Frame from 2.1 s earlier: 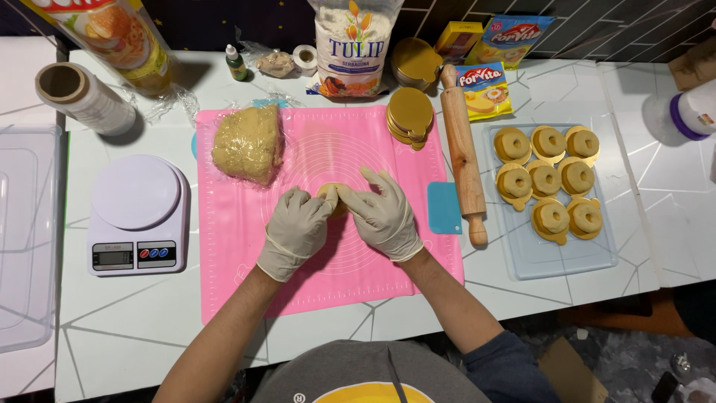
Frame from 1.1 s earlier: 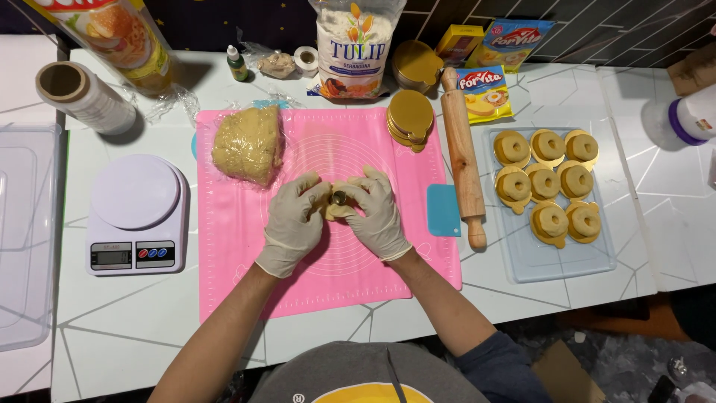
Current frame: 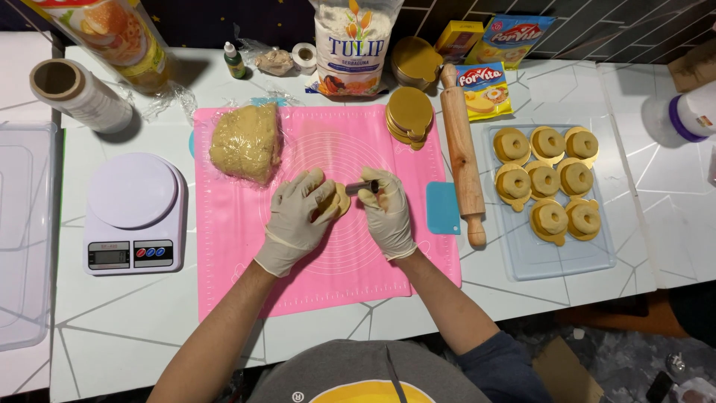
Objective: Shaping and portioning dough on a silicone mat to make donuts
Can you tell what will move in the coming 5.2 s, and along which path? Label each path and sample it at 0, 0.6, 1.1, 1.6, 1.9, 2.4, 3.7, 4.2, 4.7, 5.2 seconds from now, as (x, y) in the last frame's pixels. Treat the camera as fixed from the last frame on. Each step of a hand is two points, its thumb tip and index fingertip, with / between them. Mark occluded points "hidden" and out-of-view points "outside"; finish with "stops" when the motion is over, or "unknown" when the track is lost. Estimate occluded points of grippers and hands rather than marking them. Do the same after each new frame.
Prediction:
small metal tube cutter: (361, 187) (381, 174) (382, 162) (411, 148) stops
left hand: (341, 205)/(335, 183) (345, 204)/(344, 183) (344, 208)/(336, 194) (338, 203)/(335, 193) (321, 195)/(326, 174) (322, 182)/(322, 179) (294, 183)/(309, 169) (311, 190)/(325, 172) (309, 191)/(317, 170) (344, 206)/(344, 195)
right hand: (355, 189)/(361, 174) (386, 174)/(390, 163) (385, 158)/(390, 152) (399, 151)/(418, 128) (401, 151)/(430, 125) (350, 196)/(342, 178) (333, 196)/(334, 169) (330, 196)/(334, 182) (326, 199)/(329, 193) (355, 185)/(354, 174)

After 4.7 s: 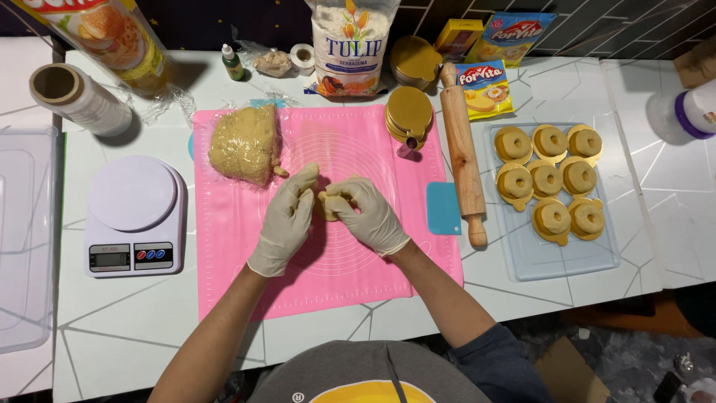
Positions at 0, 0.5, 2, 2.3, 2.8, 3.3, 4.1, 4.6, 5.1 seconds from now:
round gold cake board: hidden hidden (397, 103) (340, 198) (327, 201) (328, 203) (334, 206) (330, 210) (326, 204)
left hand: (307, 192)/(315, 171) (342, 207)/(342, 196) (313, 181)/(322, 209) (331, 200)/(326, 180) (347, 216)/(347, 202) (304, 184)/(316, 168) (330, 197)/(319, 180) (318, 190)/(315, 187) (329, 198)/(312, 170)
right hand: (325, 200)/(327, 194) (353, 186)/(351, 175) (422, 93)/(428, 109) (348, 182)/(355, 181) (343, 188)/(343, 186) (348, 186)/(347, 187) (337, 200)/(342, 174) (329, 206)/(336, 174) (346, 192)/(340, 184)

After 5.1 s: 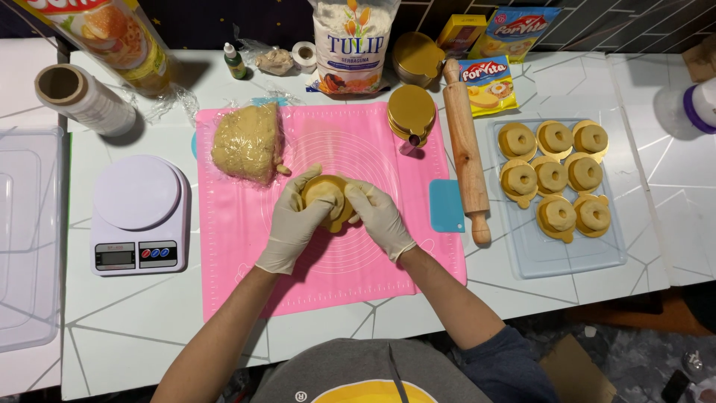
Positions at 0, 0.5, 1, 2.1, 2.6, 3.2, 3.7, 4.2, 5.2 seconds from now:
dough ring: (326, 198) (317, 199) (460, 191) (521, 217) stops
small dough plug: (283, 170) (283, 170) (283, 170) (283, 170) (283, 170) (309, 184) (329, 194) stops
round gold cake board: (329, 201) (320, 202) (464, 195) (521, 221) stops
left hand: (332, 195)/(314, 168) (333, 198)/(310, 170) (308, 180)/(304, 165) (310, 186)/(311, 170) (308, 186)/(309, 173) (291, 161)/(288, 138) (336, 188)/(331, 164) (312, 185)/(293, 156) (280, 162)/(242, 160)
right hand: (349, 190)/(343, 182) (336, 197)/(333, 192) (483, 187)/(479, 185) (557, 215)/(547, 221) (346, 173)/(345, 163) (328, 192)/(328, 173) (349, 177)/(347, 158) (346, 177)/(344, 159) (347, 179)/(345, 163)

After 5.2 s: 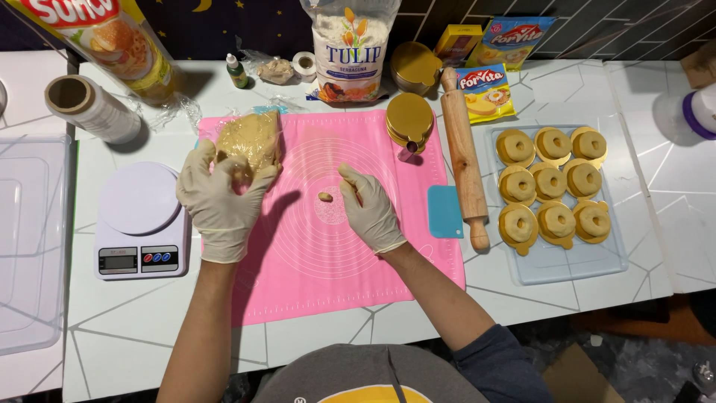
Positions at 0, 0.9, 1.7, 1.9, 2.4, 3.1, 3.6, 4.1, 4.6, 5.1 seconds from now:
blue plastic dough scraper: (445, 212) (445, 212) (445, 212) (445, 212) (445, 212) (445, 212) (445, 212) (438, 209) (436, 218) (438, 235)
clear plastic wrap sheet: (246, 143) (249, 139) (249, 137) (245, 136) (240, 138) (226, 140) stops
left hand: (277, 169)/(241, 167) (231, 114)/(221, 123) (251, 112)/(231, 117) (239, 96)/(234, 108) (204, 99)/(214, 116) (149, 130)/(92, 112) (331, 207)/(334, 175) (331, 201)/(329, 172) stops
right hand: (344, 186)/(341, 170) (343, 186)/(341, 170) (343, 187)/(340, 171) (342, 186)/(340, 170) (342, 186)/(340, 171) (346, 185)/(342, 167) (387, 186)/(384, 177) (431, 242)/(442, 175) (416, 245)/(434, 203) (423, 250)/(468, 239)

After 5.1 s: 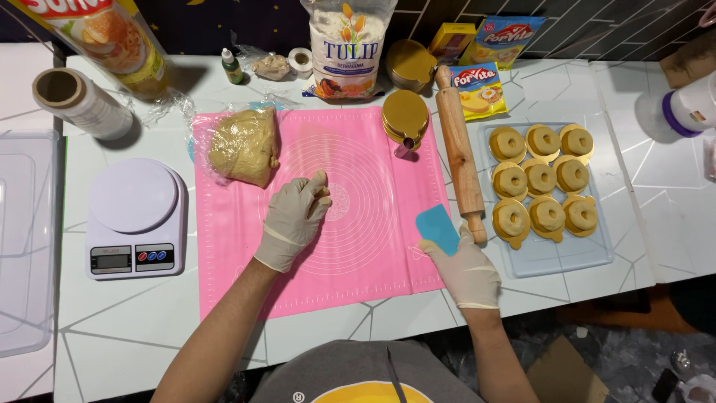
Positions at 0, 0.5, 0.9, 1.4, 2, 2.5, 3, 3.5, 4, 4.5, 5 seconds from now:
blue plastic dough scraper: (437, 229) (435, 237) (304, 201) (232, 158) (247, 140) (251, 140) (253, 142) hidden hidden hidden hidden
left hand: (327, 198)/(326, 171) (327, 196)/(317, 163) (347, 221)/(314, 174) (253, 167)/(226, 155) (248, 163)/(224, 119) (244, 167)/(226, 118) (245, 161)/(234, 111) (251, 157)/(238, 108) (259, 169)/(244, 123) (273, 163)/(247, 116) (261, 163)/(245, 112)
right hand: (422, 245)/(465, 234) (435, 232)/(454, 260) (329, 225)/(331, 215) (322, 200)/(316, 184) (334, 202)/(328, 183) (333, 202)/(329, 183) (332, 201)/(327, 184) (328, 201)/(323, 186) (329, 203)/(322, 186) stops

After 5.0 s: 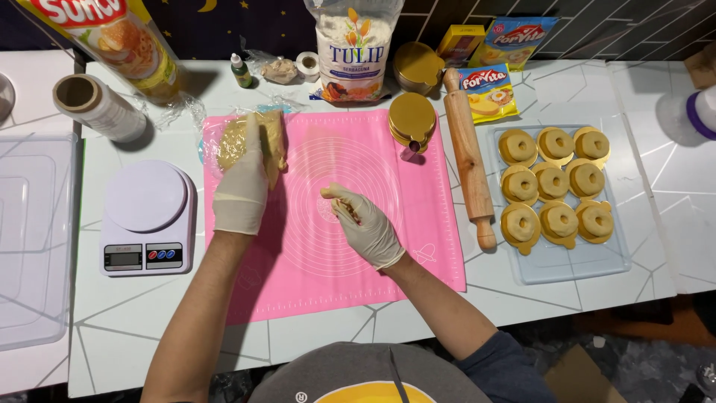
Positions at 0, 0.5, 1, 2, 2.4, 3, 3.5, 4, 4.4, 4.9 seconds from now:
blue plastic dough scraper: hidden (250, 153) (247, 151) (239, 149) (232, 151) (336, 219) (303, 140) (257, 139) (260, 142) hidden
left hand: (265, 165)/(249, 115) (254, 164)/(240, 123) (257, 161)/(252, 127) (234, 147)/(211, 118) (221, 158)/(195, 135) (314, 218)/(329, 198) (306, 207)/(288, 179) (217, 178)/(219, 159) (243, 169)/(250, 129) (247, 185)/(255, 148)
right hand: (335, 207)/(326, 188) (336, 209)/(327, 193) (335, 207)/(326, 191) (335, 206)/(329, 188) (334, 206)/(327, 190) (320, 219)/(323, 208) (316, 150)/(311, 127) (277, 153)/(253, 120) (280, 158)/(252, 133) (273, 169)/(253, 145)

